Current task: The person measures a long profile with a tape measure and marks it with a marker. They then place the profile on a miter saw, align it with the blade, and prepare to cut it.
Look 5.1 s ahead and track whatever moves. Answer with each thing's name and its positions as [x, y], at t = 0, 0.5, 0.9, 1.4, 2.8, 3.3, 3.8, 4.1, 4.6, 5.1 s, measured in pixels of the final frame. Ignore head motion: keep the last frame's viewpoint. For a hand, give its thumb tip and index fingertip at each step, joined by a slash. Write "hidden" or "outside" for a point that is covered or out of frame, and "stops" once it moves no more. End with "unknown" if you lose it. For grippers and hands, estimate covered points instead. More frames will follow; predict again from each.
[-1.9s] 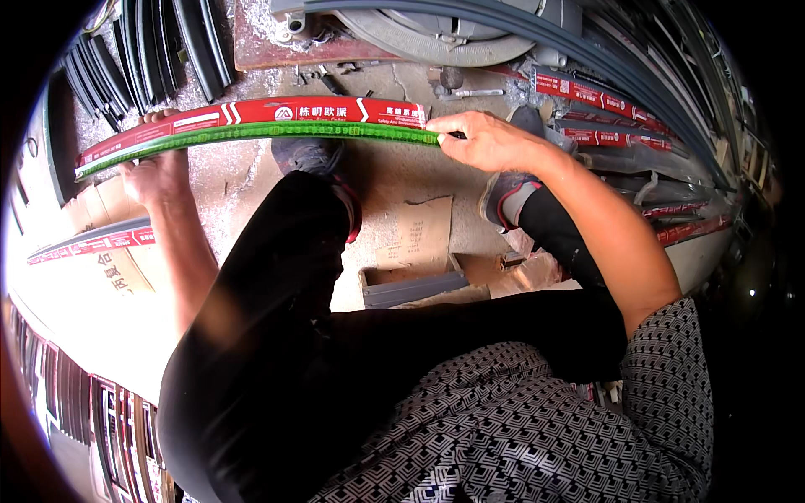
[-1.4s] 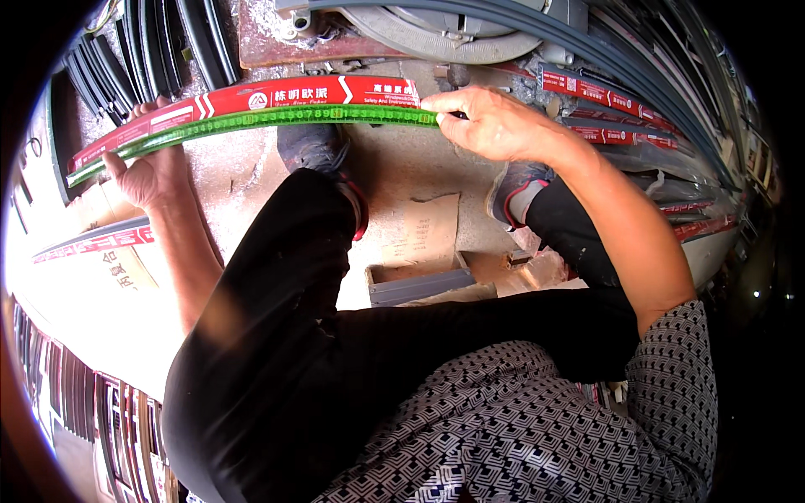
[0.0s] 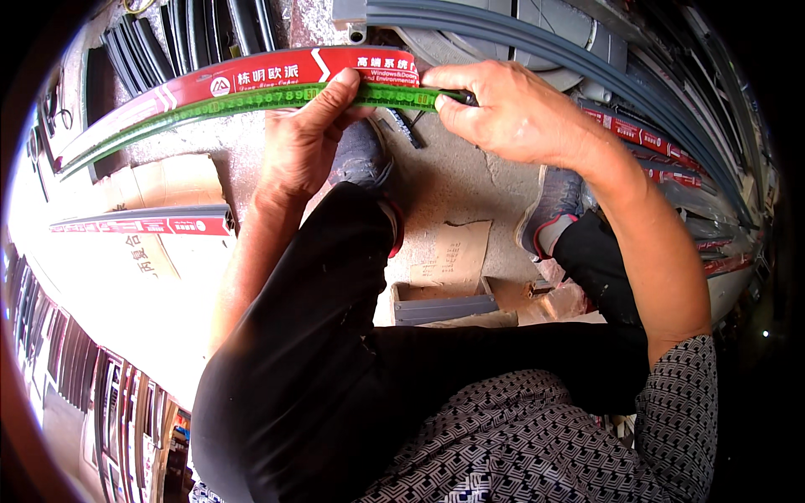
red-labelled aluminium profile: [224, 82] [224, 81] [224, 82] [221, 82] [216, 96] [193, 97] [172, 99] [128, 110] hidden hidden
green tape measure with black case: [252, 99] [252, 97] [251, 102] [250, 101] [221, 116] [207, 117] [188, 120] [149, 133] hidden hidden
white marker pen: [522, 122] [522, 122] [522, 122] [522, 122] [522, 122] [524, 128] [487, 149] [522, 93] hidden hidden
clear marker cap: hidden hidden hidden hidden hidden hidden [457, 175] [468, 128] hidden hidden
left hand: [345, 78]/[349, 66] [336, 79]/[340, 64] [335, 80]/[337, 65] [331, 78]/[333, 64] [298, 88]/[302, 77] [317, 82]/[314, 73] [309, 78]/[306, 72] [274, 76]/[270, 66] [180, 67]/[190, 33] unknown
right hand: [455, 106]/[437, 97] [448, 109]/[441, 94] [444, 112]/[440, 90] [438, 98]/[434, 74] [496, 142]/[493, 151] [517, 123]/[520, 133] [486, 137]/[485, 145] [513, 67]/[503, 83] unknown

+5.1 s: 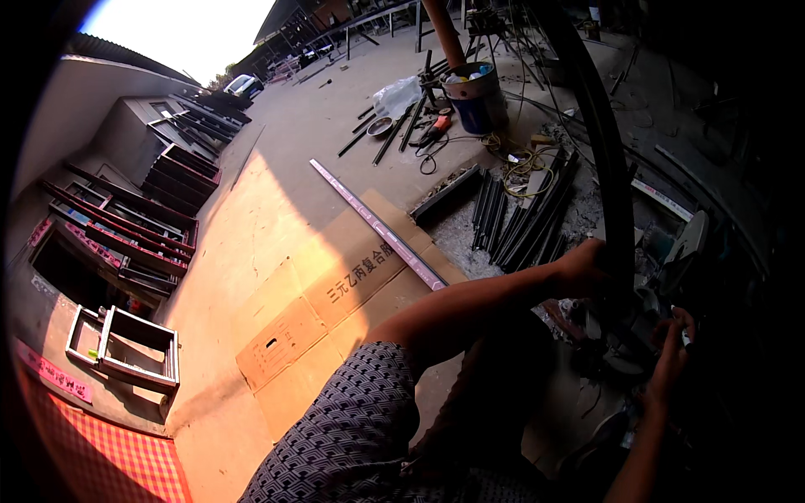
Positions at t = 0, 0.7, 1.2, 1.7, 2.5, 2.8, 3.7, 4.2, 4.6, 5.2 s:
red-labelled aluminium profile: [599, 126] [642, 153] [658, 149] [636, 219] [590, 308] [561, 334] [574, 365] [572, 369] [570, 371] [565, 370]
green tape measure with black case: [562, 161] [639, 169] [635, 199] [630, 226] [580, 324] [555, 348] [570, 382] [565, 386] stops
white marker pen: [684, 334] [692, 341] [668, 359] [642, 376] [638, 406] [623, 413] [653, 425] [654, 427] [661, 421] [667, 389]
left hand: [622, 291]/[626, 269] [657, 317]/[661, 299] [647, 318]/[654, 293] [646, 321]/[645, 311] [608, 368]/[609, 365] [592, 392]/[591, 389] [605, 412]/[613, 402] unknown
right hand: [681, 319]/[672, 309] [693, 325]/[678, 314] [634, 351]/[632, 333] [629, 358]/[623, 353] [618, 398]/[608, 412] [601, 413]/[597, 425] [623, 432]/[623, 433] [629, 434]/[637, 420] [639, 426]/[647, 408] [682, 372]/[655, 387]

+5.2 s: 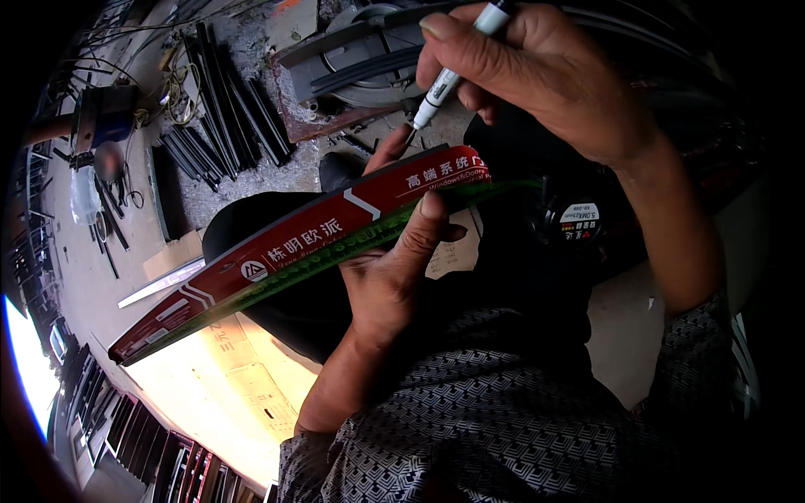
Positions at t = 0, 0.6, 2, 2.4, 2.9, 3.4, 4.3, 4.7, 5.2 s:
white marker pen: [453, 70] [584, 149] [568, 175] stops
left hand: [440, 198]/[401, 143] [432, 198]/[434, 175] stops
right hand: [433, 19]/[435, 88] [598, 136]/[564, 113] [537, 172]/[536, 164] unknown

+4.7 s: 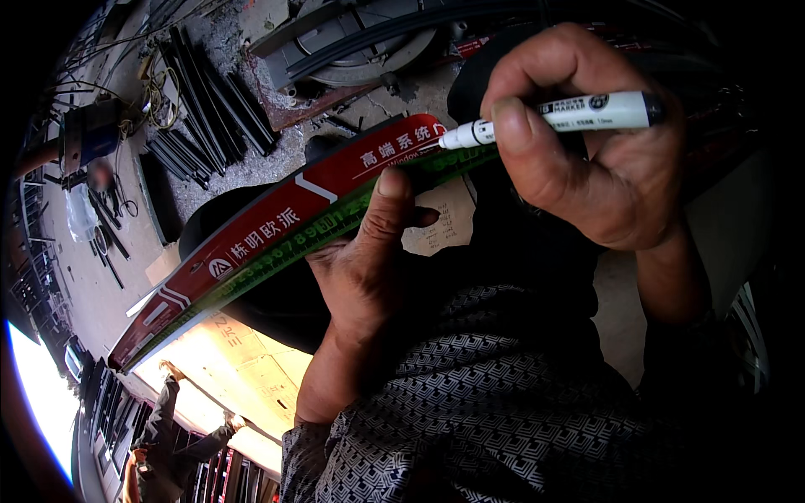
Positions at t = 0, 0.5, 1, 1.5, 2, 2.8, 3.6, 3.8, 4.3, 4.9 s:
red-labelled aluminium profile: [259, 230] [260, 229] [260, 230] [259, 231] [257, 229] [240, 243] [238, 235] [238, 231] [248, 203] [261, 187]
green tape measure with black case: [284, 249] [285, 248] [285, 249] [284, 250] [282, 248] [264, 254] [223, 174] [233, 147] [310, 167] [322, 170]
white marker pen: [548, 119] [550, 121] [549, 120] [560, 119] [522, 116] [484, 84] [390, 58] [381, 52] [416, 113] [427, 122]
left hand: [392, 173]/[397, 149] [389, 175]/[397, 148] [389, 173]/[396, 146] [387, 177]/[395, 149] [388, 176]/[387, 148] [367, 171]/[366, 149] [339, 174]/[345, 166] [336, 170]/[344, 163] [326, 168]/[336, 164] [328, 167]/[334, 160]
right hand: [503, 121]/[502, 113] [500, 120]/[498, 113] [507, 120]/[505, 113] [522, 115]/[510, 102] [500, 229]/[496, 144] [495, 155]/[471, 116] [407, 105]/[402, 95] [396, 90]/[398, 82] [425, 134]/[424, 126] [438, 142]/[435, 135]

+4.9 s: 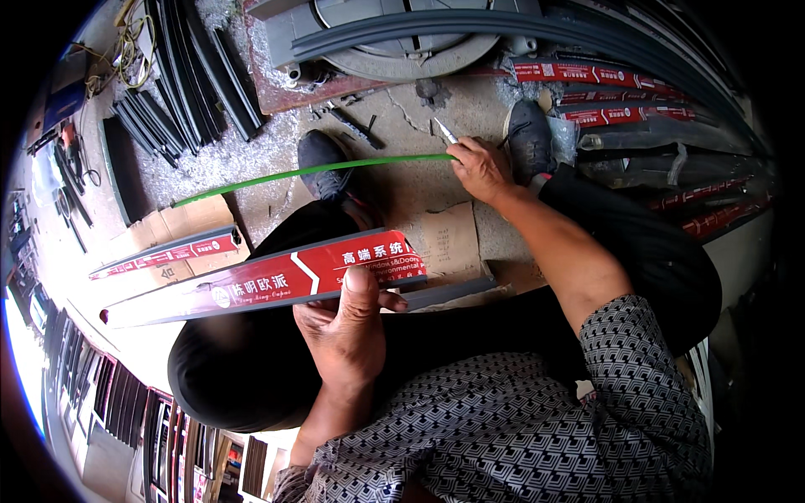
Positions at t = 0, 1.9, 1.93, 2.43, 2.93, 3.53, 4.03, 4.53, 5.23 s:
red-labelled aluminium profile: [258, 284] [252, 283] [253, 284] [254, 288] [251, 285] [243, 280] [225, 268] stops
green tape measure with black case: [314, 169] [288, 173] [287, 172] [288, 169] [313, 165] [305, 175] [336, 180] [342, 167] [315, 173]
white marker pen: [449, 136] [391, 127] [386, 123] [370, 105] [433, 144] [428, 159] [454, 131] [465, 141] [415, 160]
left hand: [354, 272]/[356, 242] [335, 259]/[338, 238] [334, 258]/[337, 238] [328, 259]/[333, 241] [317, 261]/[321, 241] [311, 259]/[314, 244] [280, 261]/[292, 239] [297, 248]/[307, 233] [319, 237]/[321, 225]
right hand: [456, 162]/[455, 154] [404, 154]/[392, 140] [400, 150]/[387, 135] [389, 128]/[368, 108] [444, 170]/[432, 155] [445, 180]/[432, 169] [473, 158]/[458, 143] [464, 184]/[462, 148] [413, 211]/[416, 179]

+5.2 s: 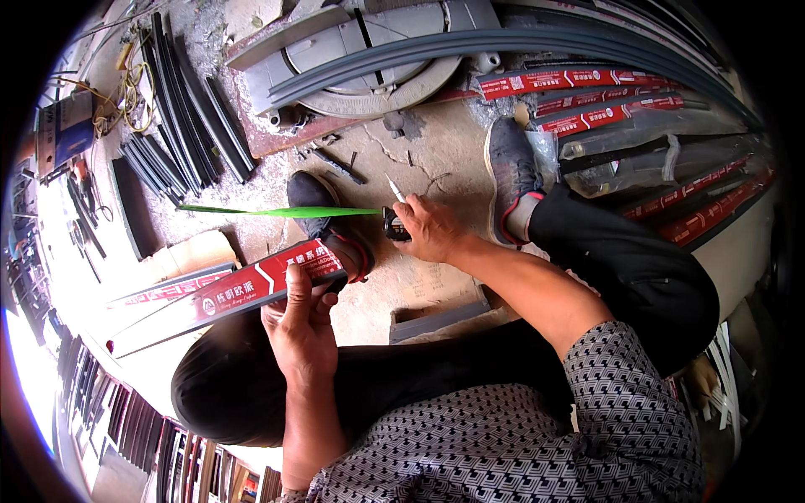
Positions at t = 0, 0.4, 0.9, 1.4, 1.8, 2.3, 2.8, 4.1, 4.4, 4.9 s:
red-labelled aluminium profile: [224, 297] [228, 296] [259, 248] [282, 179] [283, 177] [300, 174] stops
green tape measure with black case: [296, 213] [294, 196] [270, 203] [271, 185] stops
white marker pen: [398, 192] [408, 173] [435, 159] [464, 144] [462, 136] [465, 131] [464, 134] [333, 179] [329, 178] [391, 171]
clear marker cap: hidden hidden hidden [308, 47] [308, 47] [306, 48] [297, 60] [291, 166] [300, 169] [366, 163]
left hand: [291, 269]/[294, 259] [292, 269]/[303, 258] [329, 219]/[338, 219] [362, 150]/[368, 156] [347, 135]/[360, 158] [306, 57]/[299, 43] [298, 64]/[284, 64] [282, 168]/[293, 168] [294, 171]/[300, 169] [316, 181]/[320, 176]
right hand: [400, 242]/[400, 211] [410, 218]/[410, 188] [437, 191]/[434, 176] [457, 166]/[452, 153] [453, 151]/[449, 139] [454, 151]/[451, 142] [458, 160]/[451, 145] [340, 191]/[335, 173] [334, 186]/[330, 173] [391, 176]/[392, 172]

